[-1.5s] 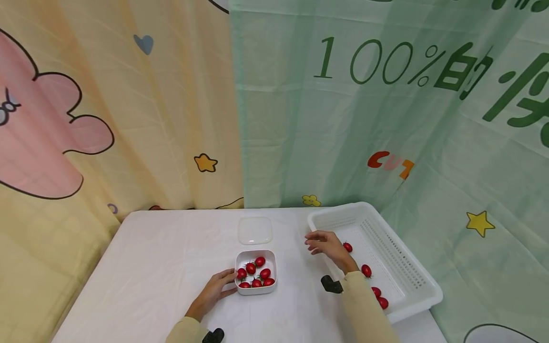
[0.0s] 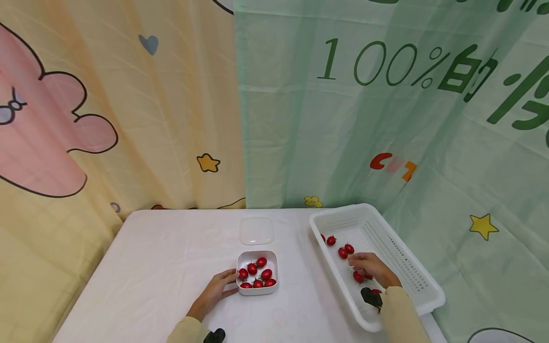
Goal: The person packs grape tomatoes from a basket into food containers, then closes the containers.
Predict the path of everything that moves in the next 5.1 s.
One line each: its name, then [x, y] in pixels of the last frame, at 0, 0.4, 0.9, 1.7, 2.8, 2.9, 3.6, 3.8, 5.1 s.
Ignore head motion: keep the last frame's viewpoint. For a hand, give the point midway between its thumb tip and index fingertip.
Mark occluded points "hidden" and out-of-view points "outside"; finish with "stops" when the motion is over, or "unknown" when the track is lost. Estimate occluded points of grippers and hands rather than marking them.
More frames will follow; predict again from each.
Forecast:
red grape tomato: [359, 276] [362, 278] [354, 291] hidden [340, 264] [340, 263] [331, 249] [326, 249] [277, 253]
right hand: [348, 263] [353, 269] [348, 281] [337, 283] [337, 268] [337, 266] [329, 250] [323, 249] [272, 255]

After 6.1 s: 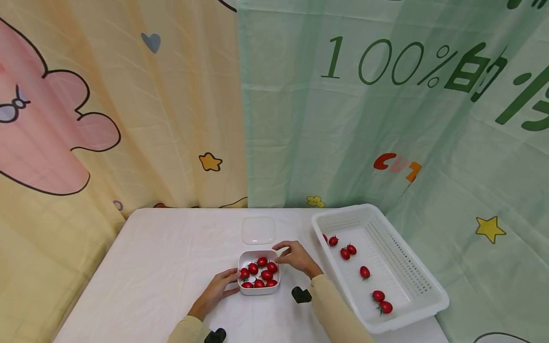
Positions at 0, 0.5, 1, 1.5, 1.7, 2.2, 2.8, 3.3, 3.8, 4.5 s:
red grape tomato: [378, 296] [378, 296] [378, 296] [378, 296] [378, 296] [378, 296] [378, 296] [376, 300] [371, 305] [361, 302]
red grape tomato: [386, 308] [386, 308] [386, 308] hidden hidden hidden hidden [374, 310] [366, 312] [358, 303]
right hand: [272, 257] [288, 247] [310, 241] [327, 245] [336, 248] [353, 265] [363, 279] [365, 290] [361, 293] [350, 299]

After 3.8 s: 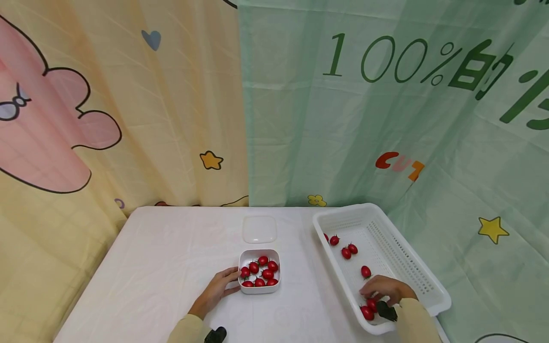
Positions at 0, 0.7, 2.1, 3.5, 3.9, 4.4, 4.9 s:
red grape tomato: [372, 305] [362, 302] [351, 277] [330, 246] [317, 244] [298, 249] [278, 257]
red grape tomato: [367, 313] [358, 302] stops
right hand: [362, 293] [351, 299] [340, 274] [326, 243] [313, 242] [293, 246] [273, 254]

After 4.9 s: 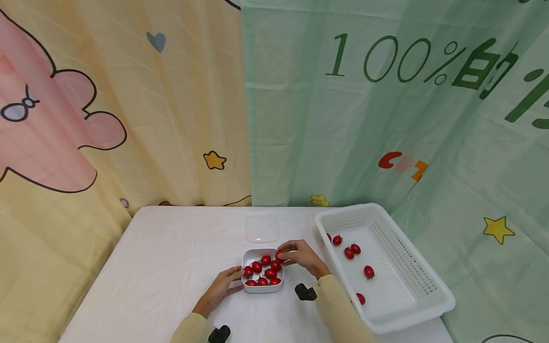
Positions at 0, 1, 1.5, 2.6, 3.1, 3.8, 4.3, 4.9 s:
red grape tomato: [280, 256] [258, 258] [249, 261] stops
right hand: [276, 254] [254, 258] [261, 254] [310, 243] [324, 244] [343, 252] [354, 271] [355, 287]

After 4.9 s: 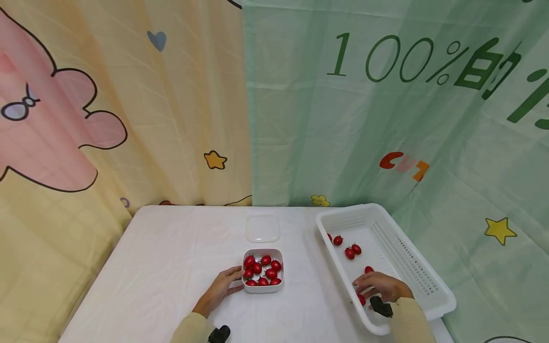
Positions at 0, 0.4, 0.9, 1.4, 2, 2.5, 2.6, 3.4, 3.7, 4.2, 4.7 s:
red grape tomato: [361, 299] [361, 300] [362, 301] [363, 300] [355, 282] [349, 268] [347, 265] [327, 252] [314, 251] [293, 253] [278, 255]
right hand: [356, 287] [353, 289] [355, 295] [354, 298] [348, 281] [346, 265] [345, 262] [324, 251] [311, 250] [289, 251] [275, 253]

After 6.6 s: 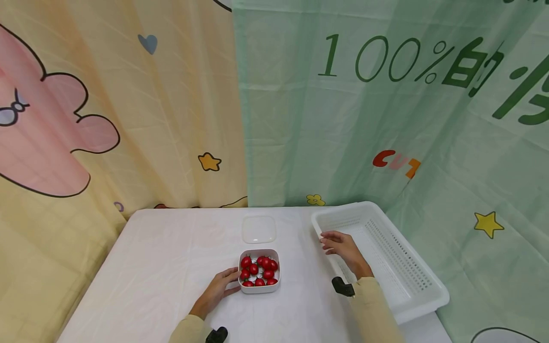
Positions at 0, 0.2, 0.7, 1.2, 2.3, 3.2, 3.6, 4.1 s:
red grape tomato: [365, 270] [365, 270] [365, 270] [365, 270] [350, 273] [344, 271] [338, 259] [336, 249]
right hand: [320, 239] [327, 240] [347, 245] [363, 254] [345, 268] [334, 268] [333, 262] [332, 250]

